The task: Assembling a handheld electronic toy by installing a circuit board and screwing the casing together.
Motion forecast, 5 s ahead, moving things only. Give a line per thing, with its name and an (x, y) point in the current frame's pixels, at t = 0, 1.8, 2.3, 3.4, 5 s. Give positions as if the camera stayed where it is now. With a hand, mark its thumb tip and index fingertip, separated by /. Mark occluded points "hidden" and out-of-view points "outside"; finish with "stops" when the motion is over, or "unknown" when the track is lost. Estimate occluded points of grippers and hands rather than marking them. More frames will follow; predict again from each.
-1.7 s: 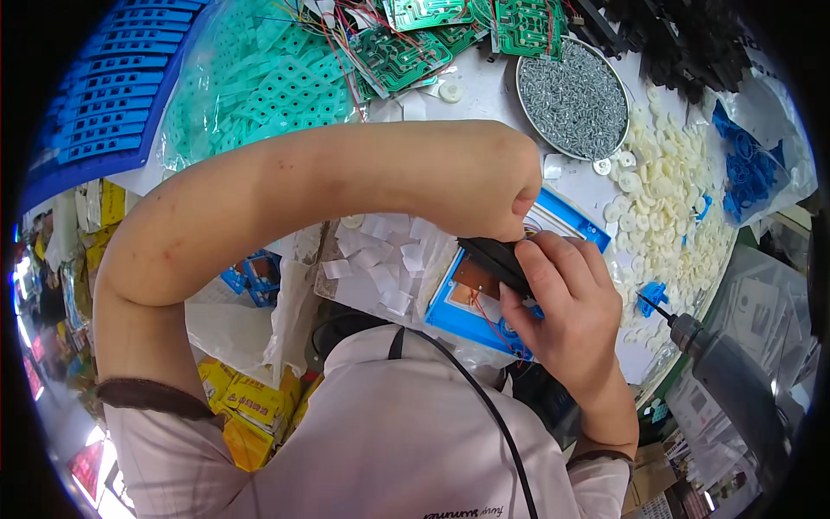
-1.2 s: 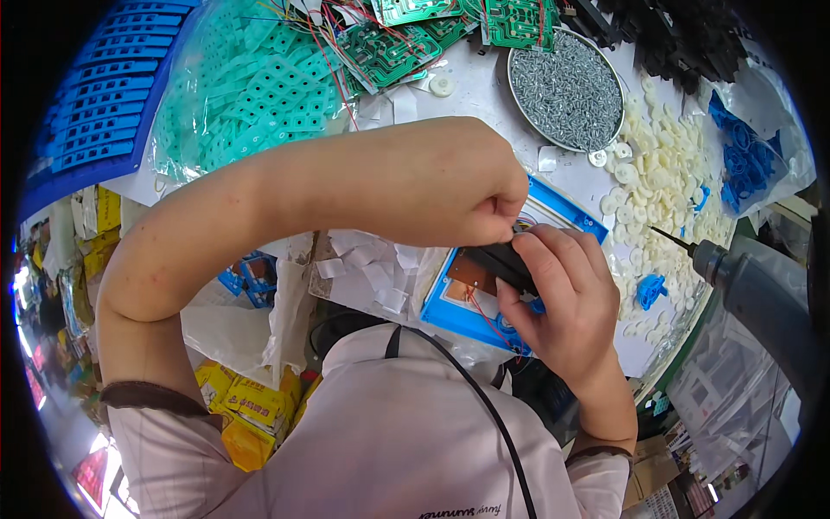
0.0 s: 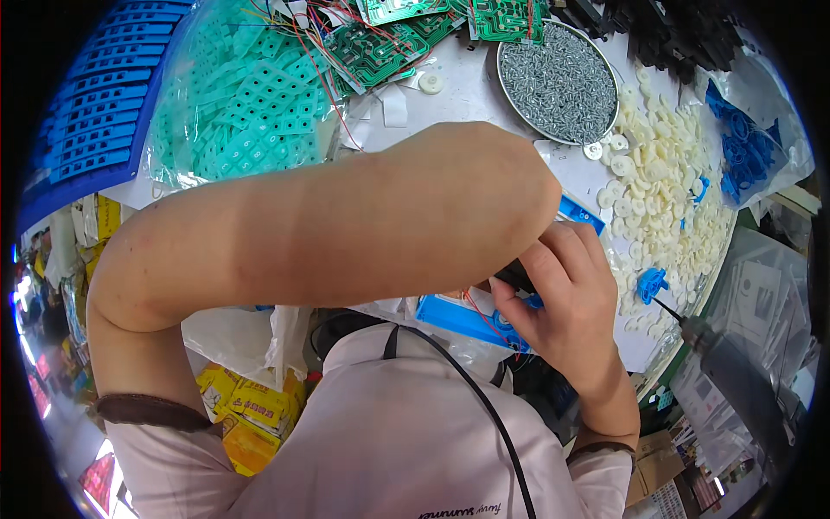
black plastic module: (515, 275) (497, 271) (496, 266) (515, 268) (485, 267)
gray electric screwdriver: (739, 383) (739, 383) (739, 383) (758, 310) (670, 373)
left hand: (479, 262)/(467, 233) (487, 228)/(474, 212) (461, 274)/(488, 232) (456, 265)/(492, 231) (472, 269)/(489, 236)
right hand: (508, 278)/(513, 233) (514, 281)/(512, 239) (515, 279)/(513, 237) (771, 385)/(803, 284) (502, 362)/(555, 302)

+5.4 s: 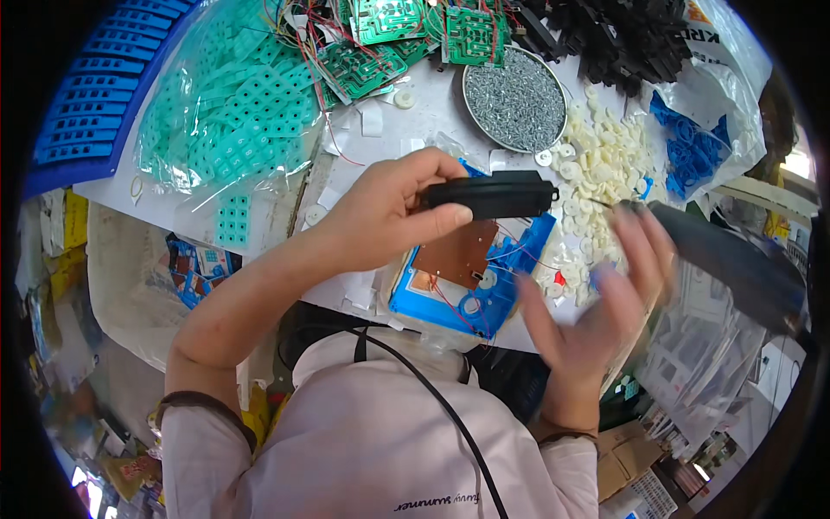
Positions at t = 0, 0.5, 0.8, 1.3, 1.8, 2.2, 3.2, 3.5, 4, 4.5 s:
black plastic module: (490, 196) (520, 219) (519, 215) (506, 213) (518, 212) (518, 212) (518, 212) (518, 212) (534, 221) (537, 268)
blue toy casing with circuit board: (471, 254) (471, 254) (471, 254) (471, 254) (471, 254) (471, 254) (471, 254) (471, 254) (474, 263) (494, 283)
gray electric screwdriver: (720, 257) (746, 295) (746, 295) (746, 295) (746, 295) (739, 274) (695, 340) (694, 318) (673, 272) (739, 275)
left hand: (457, 217)/(464, 185) (435, 231)/(458, 193) (435, 236)/(456, 219) (445, 240)/(467, 224) (509, 122)/(509, 111) (520, 88)/(514, 90) (512, 262)/(525, 254) (519, 255)/(530, 231) (501, 239)/(516, 216) (468, 289)/(498, 267)
right hand: (539, 266)/(598, 234) (529, 254)/(532, 204) (525, 246)/(538, 194) (524, 241)/(530, 204) (575, 265)/(586, 202) (732, 289)/(746, 184) (652, 377)/(700, 303) (670, 335)/(707, 261) (604, 223)/(627, 205) (751, 355)/(759, 191)

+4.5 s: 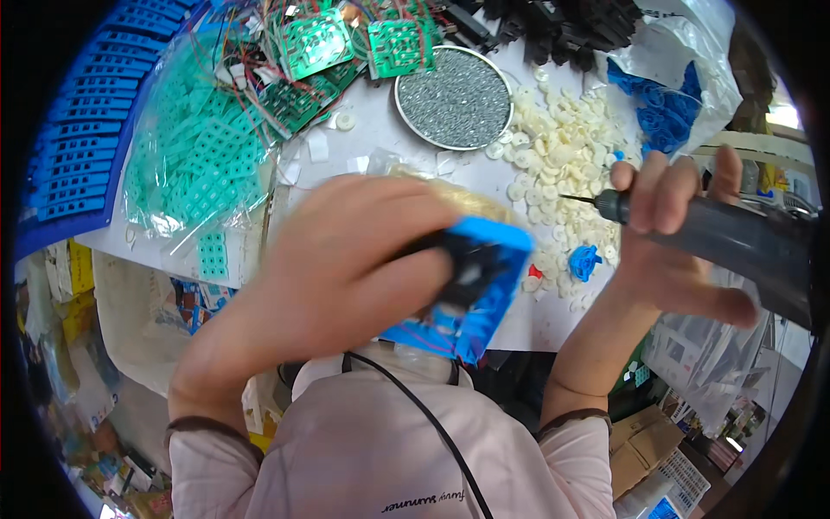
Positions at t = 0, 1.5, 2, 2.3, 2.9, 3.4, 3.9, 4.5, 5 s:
gray electric screwdriver: (720, 236) (725, 318) stops
round blue plastic part: hidden (488, 320) (451, 279) stops
left hand: (414, 295)/(430, 270) (473, 349)/(465, 329) (430, 317)/(435, 291) (416, 341)/(439, 304) (370, 326)/(387, 292) (175, 81)/(176, 86) (204, 107)/(189, 95) unknown
right hand: (745, 328)/(721, 130) (487, 329)/(496, 296) (467, 277)/(479, 276) (469, 293)/(480, 283) (460, 328)/(462, 300) (459, 324)/(463, 302) (457, 324)/(461, 300) (515, 330)/(524, 307) (526, 347)/(537, 326)

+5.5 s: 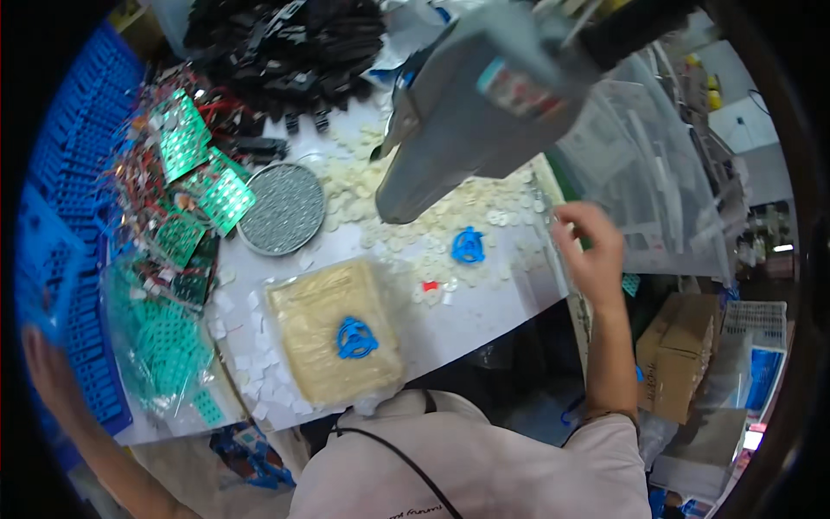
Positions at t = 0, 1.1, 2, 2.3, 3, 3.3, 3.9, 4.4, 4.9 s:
blue front panel with cutouts: hidden (148, 315) (144, 304) (141, 313) (144, 329) (142, 341) (136, 333) (149, 307) (144, 321)
bunch of white printed faceplates: hidden (642, 51) (746, 80) (730, 81) (722, 54) (559, 111) (498, 140) stops
bunch of white printed faceplates: hidden hidden hidden hidden hidden hidden (727, 199) (709, 191) (718, 160)
right hand: (561, 225)/(564, 211) (647, 82)/(659, 74) (754, 98)/(759, 96) (743, 112)/(749, 100) unknown

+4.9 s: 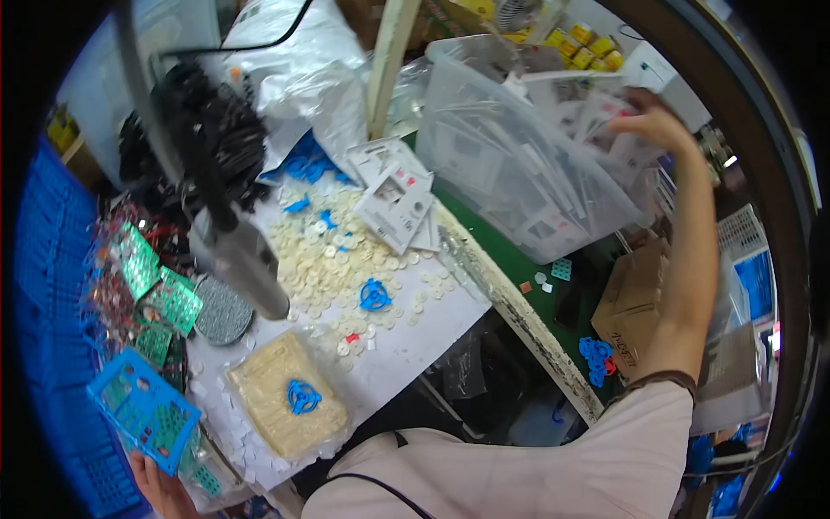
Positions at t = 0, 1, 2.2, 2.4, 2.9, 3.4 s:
blue front panel with cutouts: (144, 409) (269, 397) (271, 411) (261, 417) (257, 404) (253, 405)
bunch of white printed faceplates: (599, 117) (457, 227) (421, 194) stops
single white printed faceplate: hidden hidden (264, 419) (251, 430) stops
left hand: (144, 457)/(136, 440) (248, 447)/(253, 424) (260, 451)/(236, 421) (254, 459)/(215, 426) (256, 457)/(216, 420) (258, 459)/(220, 422)
right hand: (616, 128)/(617, 98) (449, 167)/(457, 155) (294, 408)/(280, 346) (276, 430)/(262, 370) (280, 428)/(262, 365) (276, 429)/(255, 370)

